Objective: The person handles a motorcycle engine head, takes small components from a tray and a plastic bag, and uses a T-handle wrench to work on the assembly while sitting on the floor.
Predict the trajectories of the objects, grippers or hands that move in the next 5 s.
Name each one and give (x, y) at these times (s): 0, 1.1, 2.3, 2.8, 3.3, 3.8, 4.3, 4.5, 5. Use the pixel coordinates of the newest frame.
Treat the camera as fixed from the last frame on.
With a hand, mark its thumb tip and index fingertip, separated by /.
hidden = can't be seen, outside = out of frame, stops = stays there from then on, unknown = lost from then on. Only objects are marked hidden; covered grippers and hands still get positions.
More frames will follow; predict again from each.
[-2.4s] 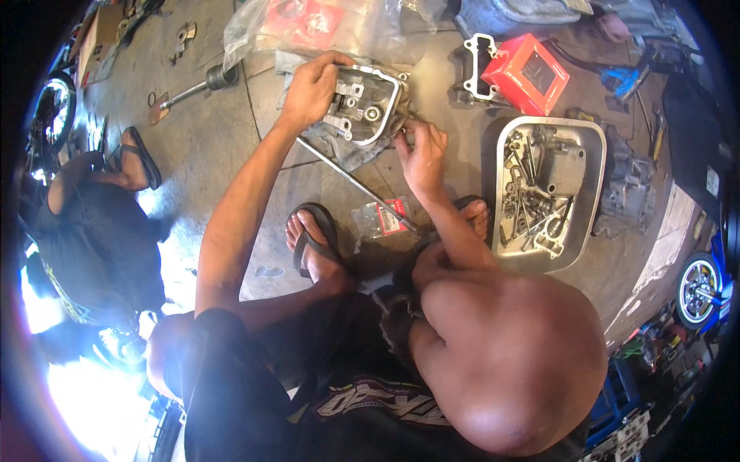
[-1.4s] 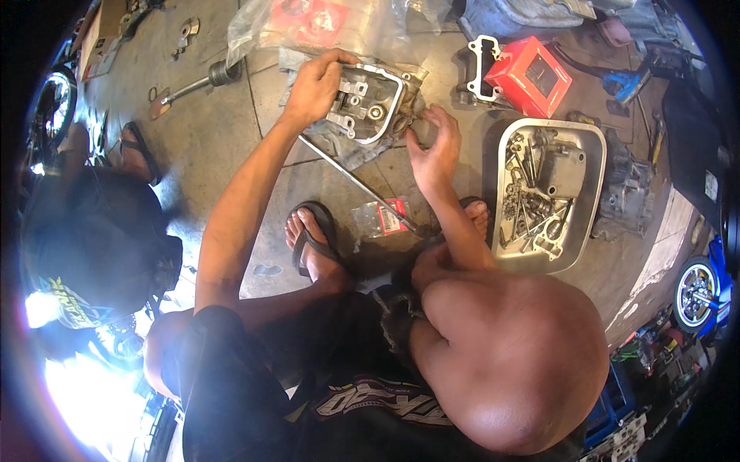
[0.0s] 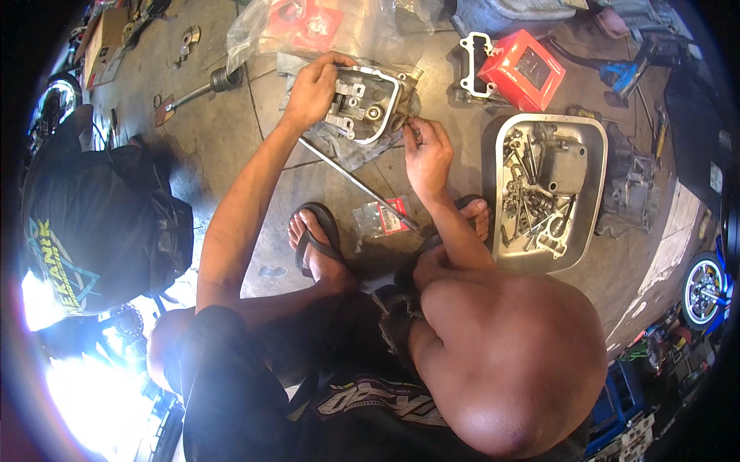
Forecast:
metal engine cylinder head: (367, 104) (371, 102) (386, 113) (389, 113) (389, 113) (394, 112) (393, 110) (393, 111) (388, 107)
left hand: (330, 67)/(350, 66) (378, 148)/(384, 101) (396, 156)/(399, 113) (400, 155)/(405, 111) (396, 155)/(404, 110) (398, 159)/(407, 116) (398, 156)/(406, 120) (398, 157)/(403, 120) (398, 156)/(396, 124)
right hand: (407, 130)/(412, 122) (406, 134)/(412, 121) (429, 118)/(413, 114) (429, 119)/(415, 113) (428, 121)/(416, 117) (430, 126)/(419, 120) (431, 123)/(418, 118) (430, 124)/(417, 119) (425, 124)/(415, 115)

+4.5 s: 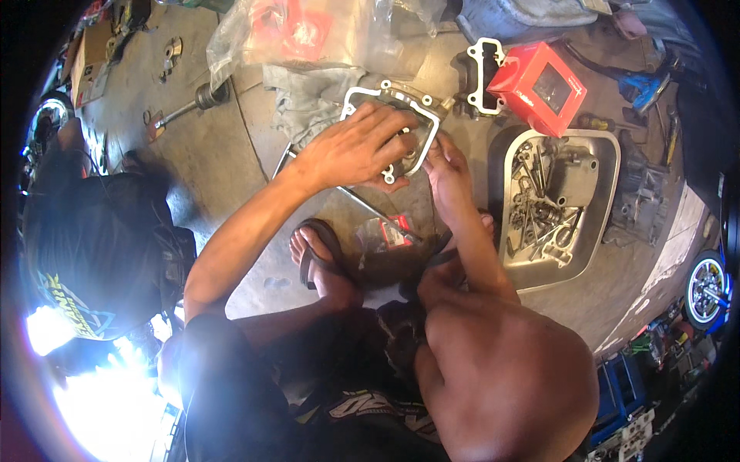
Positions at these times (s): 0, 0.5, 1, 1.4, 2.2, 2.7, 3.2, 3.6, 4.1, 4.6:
T-handle socket wrench: (351, 195) (351, 195) (351, 195) (351, 195) (351, 195) (351, 195) (351, 195) (348, 209) (268, 188) outside
small plastic parts bag with red label: (387, 232) (387, 232) (387, 232) (387, 232) (387, 232) (387, 232) (387, 232) (387, 232) (406, 248) (439, 208)
left hand: (400, 176)/(404, 138) (400, 177)/(396, 143) (398, 177)/(396, 141) (401, 117)/(390, 99) (398, 98)/(389, 95) (345, 126)/(340, 120) (367, 241)/(369, 220) (358, 252)/(357, 227) (382, 251)/(394, 233) (435, 206)/(436, 183)
right hand: (433, 137)/(420, 129) (428, 137)/(417, 125) (424, 137)/(419, 126) (423, 136)/(419, 128) (410, 153)/(418, 123) (435, 172)/(450, 147) (395, 226)/(395, 206) (405, 246)/(402, 230) (304, 243)/(307, 212) (504, 408)/(508, 387)

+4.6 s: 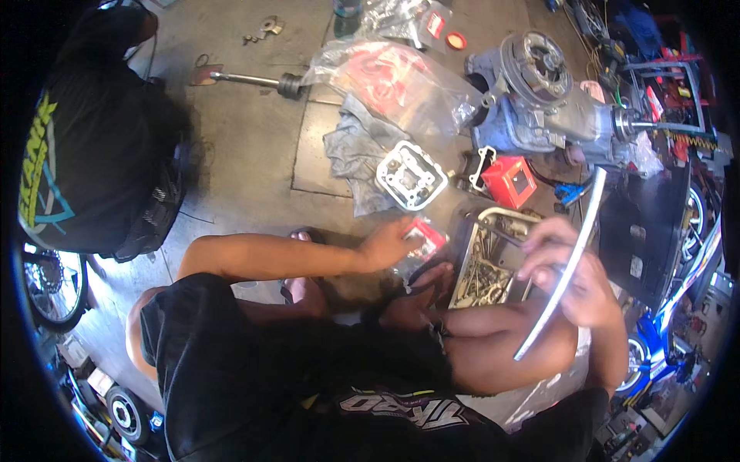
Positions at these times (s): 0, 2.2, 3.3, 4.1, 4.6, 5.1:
T-handle socket wrench: (555, 266) (475, 227) (469, 221) (455, 240) (454, 247) (450, 246)
small plastic parts bag with red label: (421, 244) (435, 206) (433, 200) stops
left hand: (420, 241)/(420, 228) (426, 210)/(419, 218) (401, 139)/(394, 132) (396, 158)/(396, 155) (394, 161)/(395, 154) (394, 172)/(396, 165)
right hand: (527, 279)/(523, 273) (545, 289)/(538, 286) (526, 275)/(518, 261) (483, 299)/(471, 289) (483, 301)/(470, 291) (477, 305)/(462, 314)

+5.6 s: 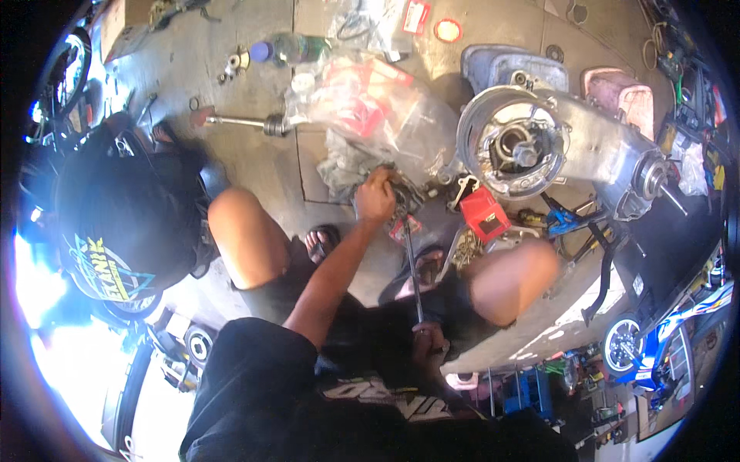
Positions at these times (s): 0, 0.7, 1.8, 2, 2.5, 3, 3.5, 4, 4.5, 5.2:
metal engine cylinder head: (399, 194) (417, 185) (423, 180) (424, 175) (388, 199) (321, 203) (324, 198) (316, 202) (314, 204) (307, 198)
T-handle socket wrench: (414, 277) (423, 272) (389, 291) (387, 297) (377, 292) stops
grey cloth rag: (346, 167) (346, 167) (346, 167) (346, 167) (346, 167) (394, 166) (373, 156) (369, 167) (367, 165) (390, 154)
left hand: (387, 182)/(393, 174) (406, 146)/(406, 142) (428, 169)/(428, 144) (411, 198)/(441, 173) (372, 219)/(399, 178) (314, 239)/(303, 185) (316, 235)/(304, 185) (312, 234)/(299, 189) (315, 235)/(299, 192) (322, 226)/(290, 184)
right hand: (423, 330)/(417, 330) (411, 299)/(409, 302) (371, 334)/(370, 321) (368, 342)/(368, 326) (411, 355)/(407, 342) (417, 175)/(426, 171) (357, 188)/(356, 182) (416, 170)/(423, 164) (395, 201)/(399, 197) (417, 185)/(424, 177)

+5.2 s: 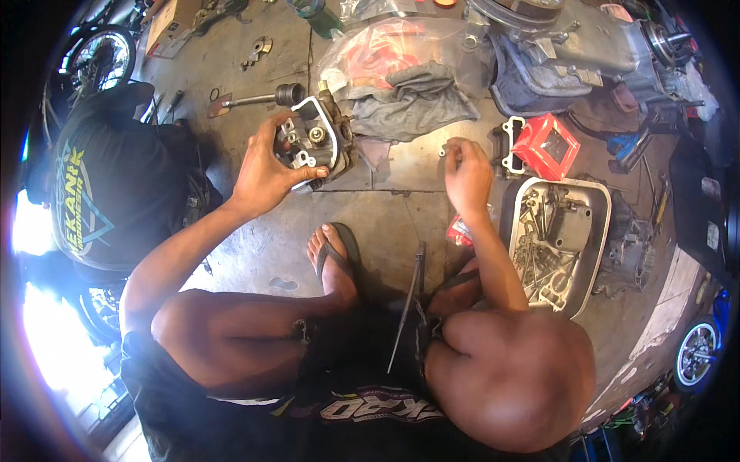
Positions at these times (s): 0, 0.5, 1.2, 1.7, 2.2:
metal engine cylinder head: (312, 139) (317, 143) (316, 137) (326, 140) (351, 149)
grey cloth rag: (410, 107) (410, 107) (416, 121) (418, 127) (429, 123)
small silver washer: (442, 151) (417, 164) hidden hidden hidden
left hand: (328, 175)/(295, 118) (330, 173)/(296, 118) (325, 168)/(295, 113) (342, 168)/(302, 115) (364, 135)/(333, 128)
right hand: (450, 154)/(456, 140) (416, 168)/(418, 159) (429, 171)/(430, 164) (417, 171)/(416, 162) (415, 169)/(415, 159)

